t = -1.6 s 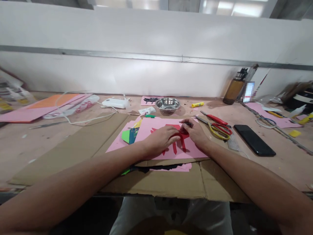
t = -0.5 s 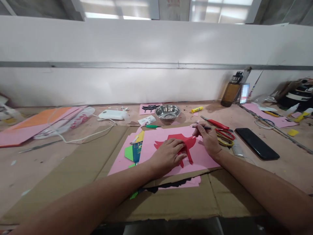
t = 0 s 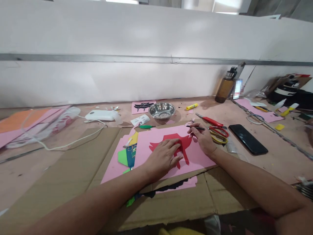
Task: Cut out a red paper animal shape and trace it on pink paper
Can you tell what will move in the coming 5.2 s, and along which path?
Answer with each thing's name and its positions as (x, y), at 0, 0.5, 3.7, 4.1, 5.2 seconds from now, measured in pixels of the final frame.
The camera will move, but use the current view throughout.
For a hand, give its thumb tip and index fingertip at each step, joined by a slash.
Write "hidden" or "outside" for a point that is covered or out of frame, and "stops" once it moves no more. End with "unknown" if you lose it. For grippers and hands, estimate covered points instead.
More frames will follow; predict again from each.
black pencil: (196, 127) (196, 129) (186, 147) stops
right hand: (191, 126)/(191, 127) (196, 121)/(194, 127) (253, 137)/(251, 136) unknown

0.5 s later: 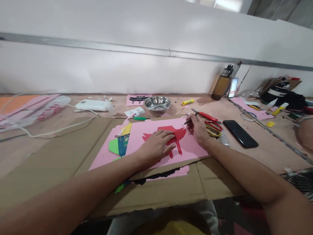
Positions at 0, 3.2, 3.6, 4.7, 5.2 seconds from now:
black pencil: (190, 120) (180, 139) stops
right hand: (191, 113)/(188, 119) (245, 132)/(243, 132) unknown

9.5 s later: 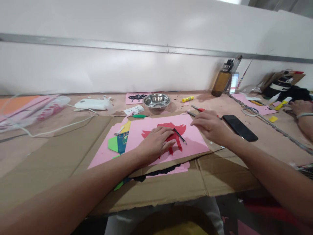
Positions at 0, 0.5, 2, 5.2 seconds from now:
black pencil: (179, 136) (181, 135) (245, 68) (185, 110)
left hand: (175, 141)/(176, 137) (176, 142)/(176, 139) (174, 136)/(175, 137) (82, 134)/(67, 143)
right hand: (197, 124)/(193, 127) (183, 134)/(179, 136) (242, 62)/(234, 72) (185, 111)/(182, 112)

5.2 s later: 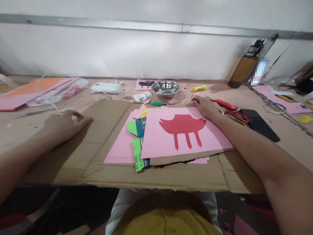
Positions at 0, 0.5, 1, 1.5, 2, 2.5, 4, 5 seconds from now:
black pencil: (195, 101) (194, 100) (195, 101) (202, 93) (194, 102) stops
right hand: (194, 101)/(191, 102) (194, 101)/(191, 103) (194, 102)/(190, 103) (201, 92)/(196, 92) (192, 97)/(190, 103) (192, 96)/(189, 104) (185, 100)/(187, 105) (188, 99)/(189, 105)

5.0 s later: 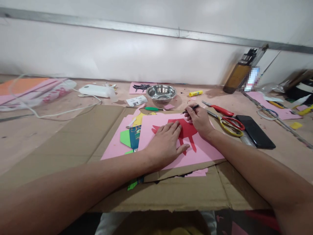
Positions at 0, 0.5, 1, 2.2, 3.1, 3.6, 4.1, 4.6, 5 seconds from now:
black pencil: (191, 109) (190, 109) (190, 109) (185, 114) (188, 110) (189, 110) (188, 108) (192, 108) (195, 108)
left hand: (188, 145)/(182, 128) (188, 145)/(182, 128) (188, 145)/(181, 127) (189, 145)/(180, 128) (189, 145)/(179, 127) (189, 145)/(179, 127) (189, 145)/(180, 127) (183, 140)/(179, 128) (172, 136)/(167, 122)
right hand: (185, 106)/(187, 112) (185, 106)/(187, 112) (185, 107)/(186, 112) (183, 114)/(183, 117) (184, 110)/(185, 112) (184, 110)/(185, 113) (186, 110)/(182, 110) (189, 115)/(188, 116) (182, 126)/(182, 118)

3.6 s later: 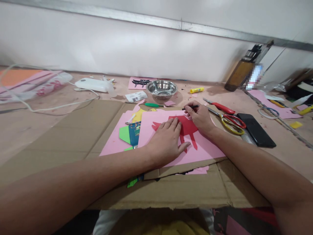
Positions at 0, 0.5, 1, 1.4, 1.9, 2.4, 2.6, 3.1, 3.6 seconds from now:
red paper animal cutout: (183, 127) (183, 127) (183, 127) (177, 127) (177, 127) (176, 128) (176, 128) (177, 129) (177, 125)
black pencil: (190, 107) (190, 105) (194, 105) (197, 105) (200, 106) (200, 106) (200, 106) (200, 106) hidden
left hand: (190, 142)/(180, 124) (190, 143)/(180, 125) (184, 138)/(180, 125) (173, 133)/(168, 119) (173, 132)/(169, 118) (169, 131)/(168, 122) (169, 130)/(167, 117) (172, 126)/(171, 116) (172, 122)/(176, 107)
right hand: (186, 107)/(186, 110) (188, 107)/(183, 107) (190, 113)/(189, 114) (183, 124)/(183, 116) (183, 125)/(180, 119) (183, 125)/(179, 119) (183, 125)/(180, 122) (185, 124)/(181, 123) (181, 123)/(177, 118)

